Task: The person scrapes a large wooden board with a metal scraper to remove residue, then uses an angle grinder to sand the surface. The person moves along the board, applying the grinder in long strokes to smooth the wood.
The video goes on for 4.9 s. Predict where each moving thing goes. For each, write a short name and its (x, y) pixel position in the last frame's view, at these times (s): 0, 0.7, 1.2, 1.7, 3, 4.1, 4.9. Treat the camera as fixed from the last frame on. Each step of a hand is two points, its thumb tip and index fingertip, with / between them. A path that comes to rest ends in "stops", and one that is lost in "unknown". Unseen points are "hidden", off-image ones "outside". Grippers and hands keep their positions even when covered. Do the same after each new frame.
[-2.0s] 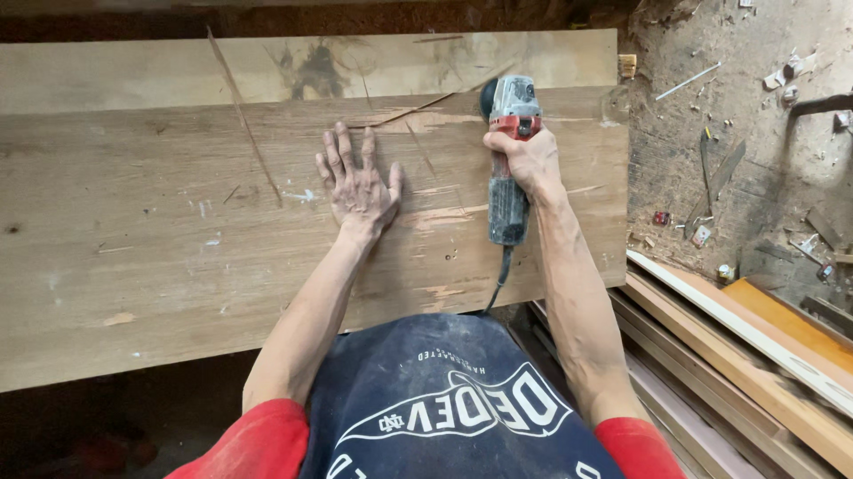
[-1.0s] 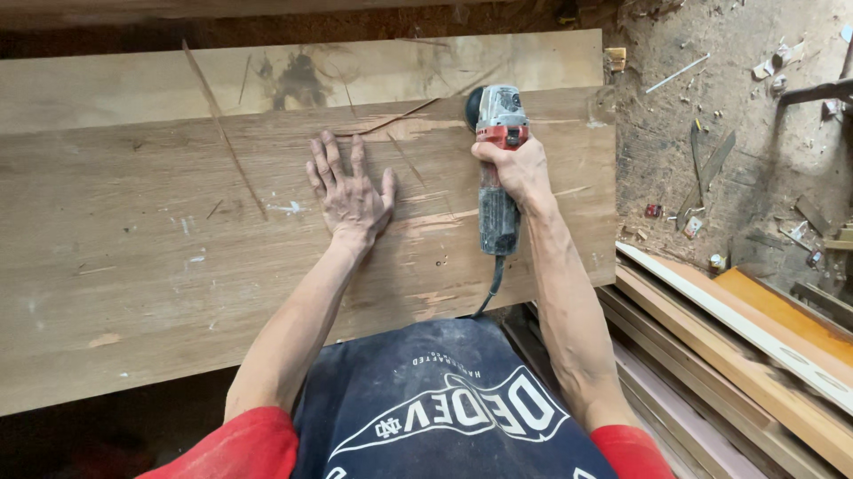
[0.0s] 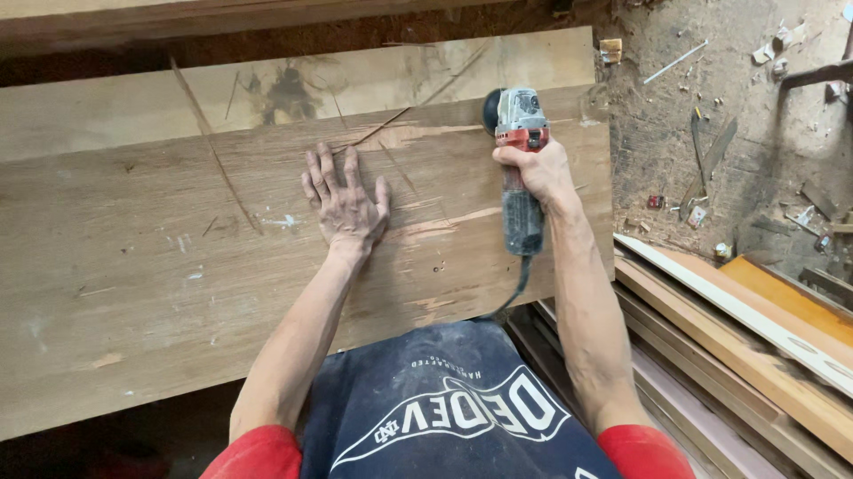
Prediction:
red and grey angle grinder: (521, 169) (534, 171) (465, 153) (598, 173) (556, 194) (580, 231) (517, 364)
left hand: (381, 182)/(348, 146) (383, 182)/(350, 148) (387, 179)/(355, 142) (405, 181)/(378, 138) (410, 189)/(391, 145) (406, 196)/(391, 151) (406, 210)/(393, 161)
right hand: (494, 151)/(503, 144) (514, 146)/(519, 139) (440, 136)/(463, 131) (591, 149)/(594, 144) (548, 174)/(553, 176) (578, 206)/(573, 209) (508, 350)/(528, 344)

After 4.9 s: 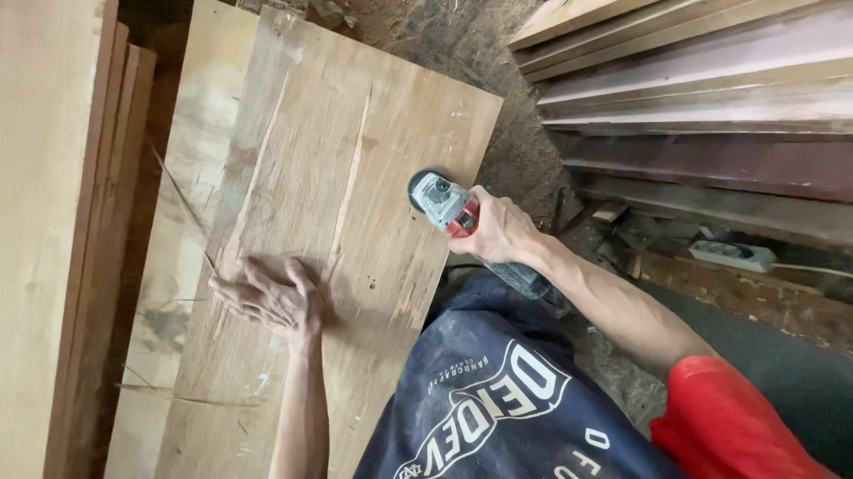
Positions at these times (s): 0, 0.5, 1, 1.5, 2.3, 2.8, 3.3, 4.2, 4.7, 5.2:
red and grey angle grinder: (480, 234) (412, 168) (229, 344) (177, 247) (192, 295) (279, 77) (193, 219) (209, 420) (208, 424) (198, 414)
left hand: (289, 258)/(233, 256) (305, 292)/(256, 288) (220, 394)/(180, 421) (212, 392)/(171, 419) (213, 369)/(164, 390) (252, 314)/(199, 326) (238, 329)/(182, 360) (319, 395)/(294, 433) (313, 398)/(289, 433) (310, 398)/(285, 436)
right hand: (455, 244)/(475, 204) (384, 176)/(382, 160) (216, 374)/(212, 325) (152, 263)/(155, 246) (170, 322)/(177, 260) (241, 85)/(250, 69) (169, 242)/(158, 225) (205, 447)/(191, 427) (204, 449)/(192, 430) (187, 437)/(179, 415)

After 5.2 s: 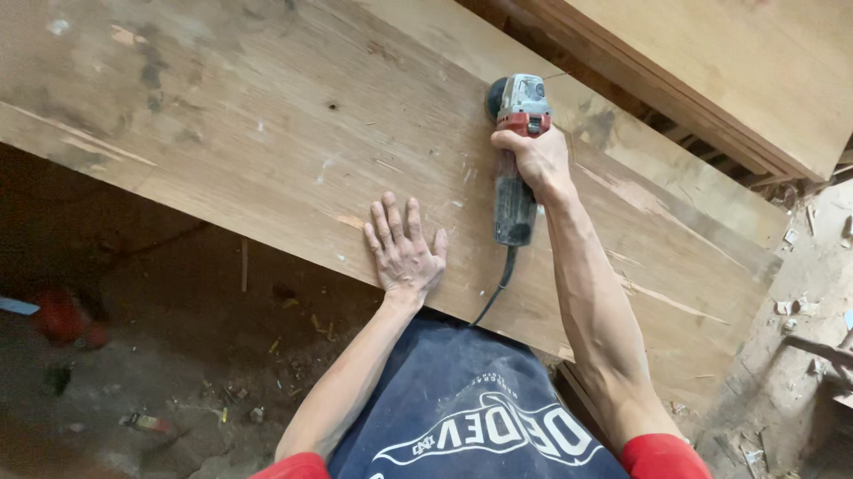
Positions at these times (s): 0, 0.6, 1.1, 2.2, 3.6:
red and grey angle grinder: (518, 158) (521, 137) (527, 160) (583, 294) (524, 206)
left hand: (443, 232)/(409, 197) (449, 231)/(418, 195) (443, 236)/(414, 202) (455, 226)/(441, 174) (448, 215)/(425, 169)
right hand: (500, 139)/(510, 134) (493, 118)/(501, 119) (500, 152)/(511, 151) (567, 284)/(579, 271) (505, 193)/(517, 177)

